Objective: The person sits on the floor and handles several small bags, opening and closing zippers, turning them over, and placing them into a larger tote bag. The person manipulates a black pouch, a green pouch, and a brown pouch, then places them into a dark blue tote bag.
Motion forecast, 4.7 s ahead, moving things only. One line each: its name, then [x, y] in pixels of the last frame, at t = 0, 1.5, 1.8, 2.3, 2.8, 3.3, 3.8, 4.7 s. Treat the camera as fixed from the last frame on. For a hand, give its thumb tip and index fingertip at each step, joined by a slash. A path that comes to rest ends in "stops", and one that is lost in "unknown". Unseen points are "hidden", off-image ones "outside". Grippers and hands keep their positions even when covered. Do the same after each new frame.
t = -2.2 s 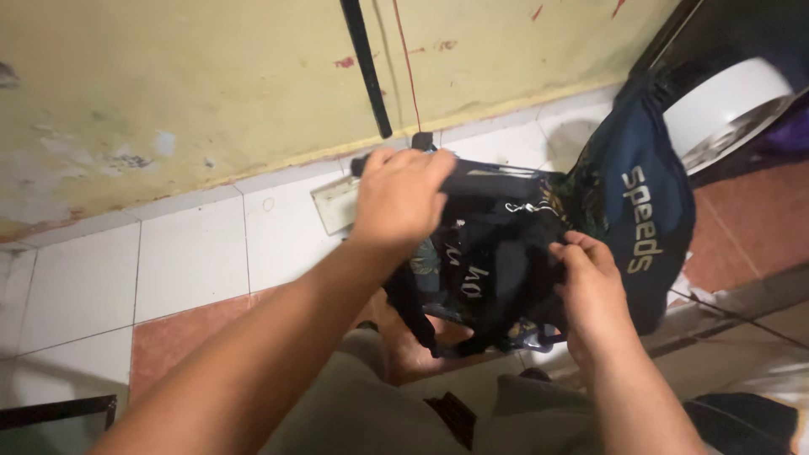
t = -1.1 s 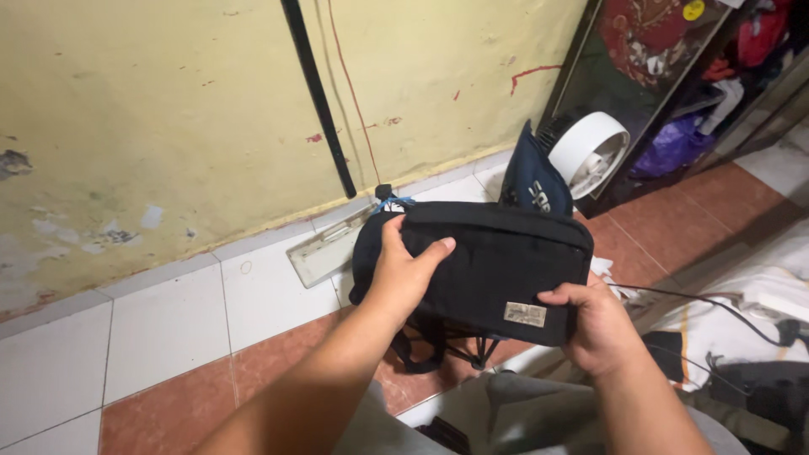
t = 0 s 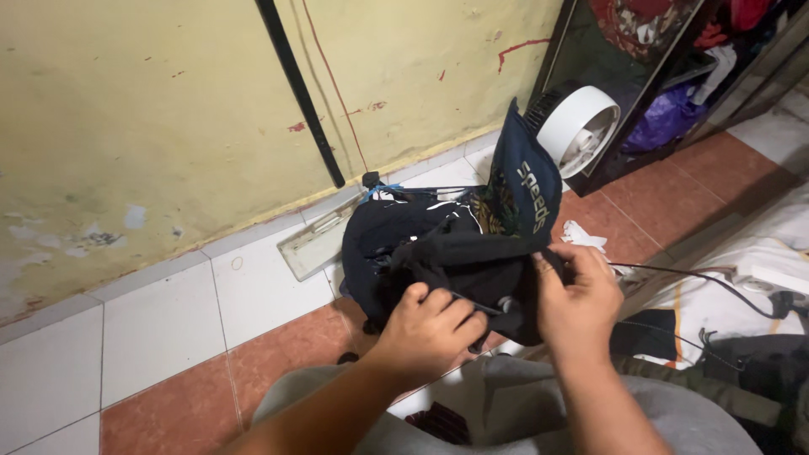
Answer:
black zippered pouch with label: [474, 278] [436, 284] [430, 291] [447, 286] [476, 291] [500, 309] [500, 319] [490, 311]
left hand: [472, 355]/[481, 320] [514, 263]/[503, 265] [521, 261]/[507, 270] [548, 246]/[533, 247] [564, 269]/[543, 248] [546, 274]/[527, 255] [522, 274]/[515, 263] [517, 250]/[506, 250]
right hand: [541, 257]/[552, 251] [531, 253]/[516, 254] [535, 259]/[524, 266] [568, 247]/[549, 251] [576, 245]/[549, 242] [560, 248]/[544, 262] [548, 254]/[547, 267] [529, 256]/[529, 273]

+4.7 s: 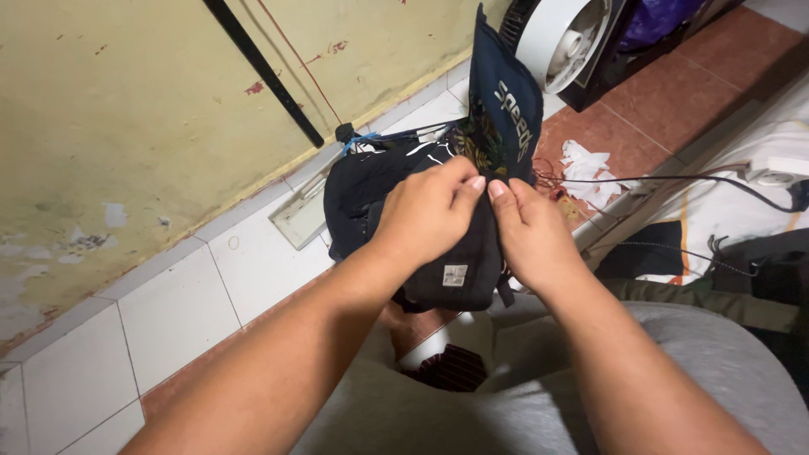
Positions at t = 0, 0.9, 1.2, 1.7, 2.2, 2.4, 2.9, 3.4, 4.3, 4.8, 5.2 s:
black zippered pouch with label: [461, 253] [479, 251] [489, 254] [493, 223] [466, 227] [448, 220] [498, 233] [469, 247] [491, 244] stops
left hand: [478, 183]/[468, 185] [484, 188]/[474, 204] [496, 189]/[485, 193] [497, 174]/[490, 185] [522, 173]/[511, 175] [516, 173]/[507, 177] [495, 167]/[492, 179] [503, 166]/[495, 174] [503, 178]/[494, 182] [498, 180]/[493, 182] [489, 180]/[487, 189]
right hand: [495, 187]/[499, 206] [494, 187]/[503, 209] [511, 180]/[511, 199] [513, 177]/[509, 199] [542, 164]/[511, 181] [532, 171]/[503, 187] [516, 166]/[494, 188] [538, 161]/[495, 172] [512, 186]/[512, 181] [523, 187]/[509, 190] [516, 186]/[506, 190]

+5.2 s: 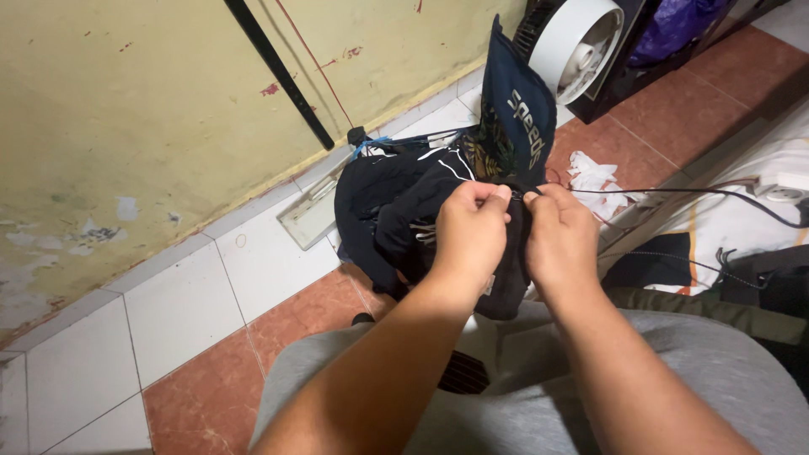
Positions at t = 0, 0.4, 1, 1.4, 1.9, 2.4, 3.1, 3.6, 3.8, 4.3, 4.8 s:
black zippered pouch with label: [511, 253] [511, 251] [501, 243] [475, 244] [496, 246] [490, 249] [491, 241] [489, 244] [494, 238] [486, 250] [484, 251]
left hand: [507, 190]/[505, 199] [524, 189]/[523, 198] [495, 195]/[492, 200] [441, 182]/[434, 197] [494, 201]/[485, 208] [472, 191]/[465, 199] [481, 197]/[475, 200] [486, 195]/[478, 194] [499, 205]/[494, 202] [480, 196]/[474, 202] [478, 197]/[474, 204]
right hand: [534, 196]/[524, 200] [546, 198]/[534, 203] [523, 199]/[523, 211] [538, 194]/[527, 201] [503, 206]/[509, 188] [498, 208]/[505, 203] [501, 208]/[508, 203] [508, 213]/[511, 209] [508, 216]/[510, 205] [506, 216]/[505, 209] [495, 213]/[502, 207]

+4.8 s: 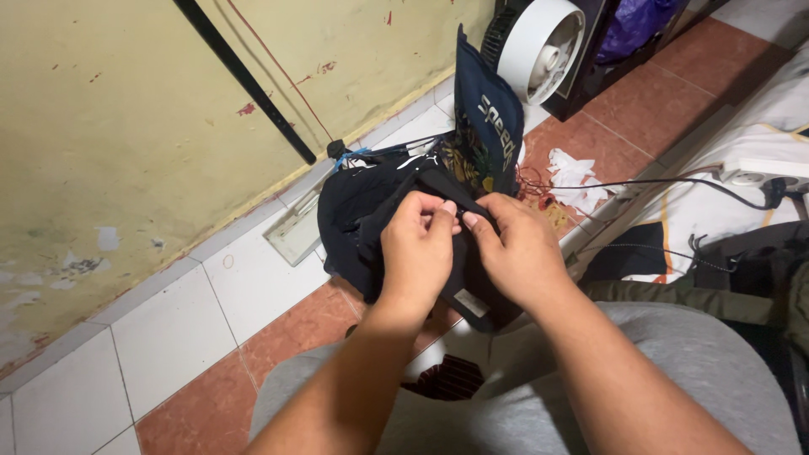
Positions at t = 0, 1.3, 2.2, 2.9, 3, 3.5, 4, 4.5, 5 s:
black zippered pouch with label: [461, 255] [472, 264] [453, 273] [464, 219] [463, 211] [476, 156] [577, 164] [531, 150] [467, 154]
left hand: [451, 202]/[448, 209] [470, 193]/[461, 193] [441, 179]/[436, 186] [439, 235]/[438, 214] [433, 224]/[429, 199] [437, 180]/[435, 143] [504, 183]/[506, 132] [484, 174]/[480, 140] [436, 178]/[422, 152]
right hand: [468, 217]/[475, 210] [483, 203]/[485, 202] [471, 206]/[480, 220] [520, 182]/[507, 178] [504, 194]/[507, 172] [591, 150]/[524, 135] [657, 133]/[563, 108] [617, 125]/[516, 113] [609, 138]/[492, 151]

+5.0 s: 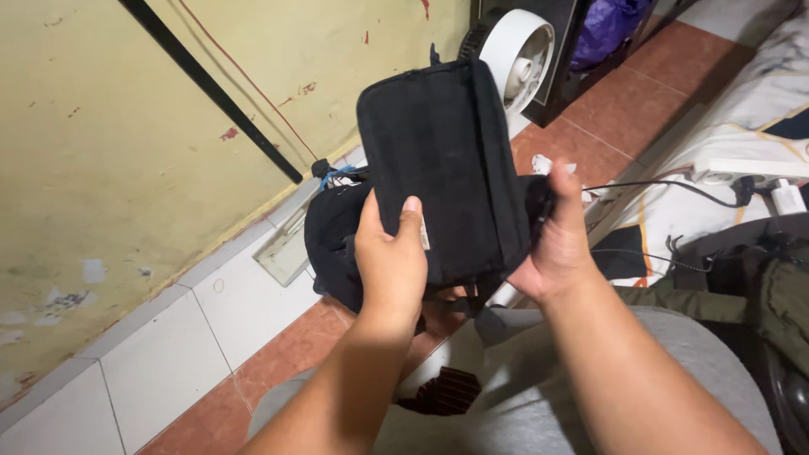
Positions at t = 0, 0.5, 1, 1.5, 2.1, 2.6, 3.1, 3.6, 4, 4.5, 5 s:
black zippered pouch with label: [445, 174] [650, 179] [773, 350] [734, 304] stops
black T-shirt with white lettering: [335, 240] [335, 240] [335, 240] [335, 240] [335, 240] [335, 240] [329, 184] [288, 197] [282, 225] [324, 283] [360, 288]
left hand: [414, 200]/[399, 176] [592, 202]/[568, 152] [763, 346]/[754, 272] [719, 294]/[705, 223] [436, 241]/[416, 199] [380, 252]/[360, 225] [407, 279]/[400, 268] [427, 278]/[419, 271] [367, 239]/[395, 254] [383, 209]/[387, 219] [409, 282]/[387, 227]
right hand: [570, 157]/[464, 173] [729, 206]/[694, 161] outside outside [533, 224]/[544, 205] [418, 235]/[423, 230] [404, 234]/[413, 232] [418, 253]/[435, 229] [436, 242]/[429, 224] [448, 268]/[434, 249] [518, 223]/[500, 187]

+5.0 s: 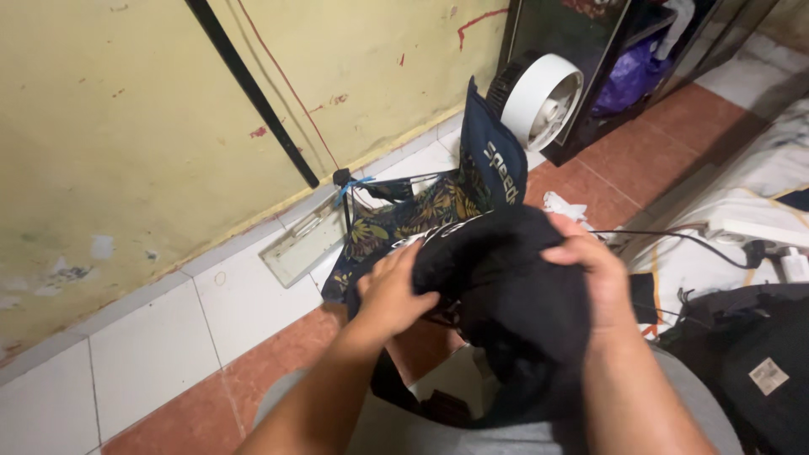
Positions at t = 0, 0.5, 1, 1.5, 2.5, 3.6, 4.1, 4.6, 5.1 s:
black T-shirt with white lettering: [493, 291] [473, 270] [450, 272] [467, 276] [421, 262] [437, 180] [409, 207] [406, 248] [406, 248]
left hand: [434, 296]/[417, 239] [377, 221]/[381, 199] [387, 206]/[398, 177] [429, 221]/[434, 190] [319, 160]/[333, 147] [453, 228]/[457, 174] [381, 167]/[383, 144] [530, 199]/[537, 183] outside
right hand: [561, 252]/[543, 215] [566, 224]/[573, 202] [519, 251]/[538, 198] [460, 275]/[477, 251] [510, 261]/[556, 219] [501, 177]/[463, 178] [494, 174]/[471, 161] [666, 205]/[637, 182] outside

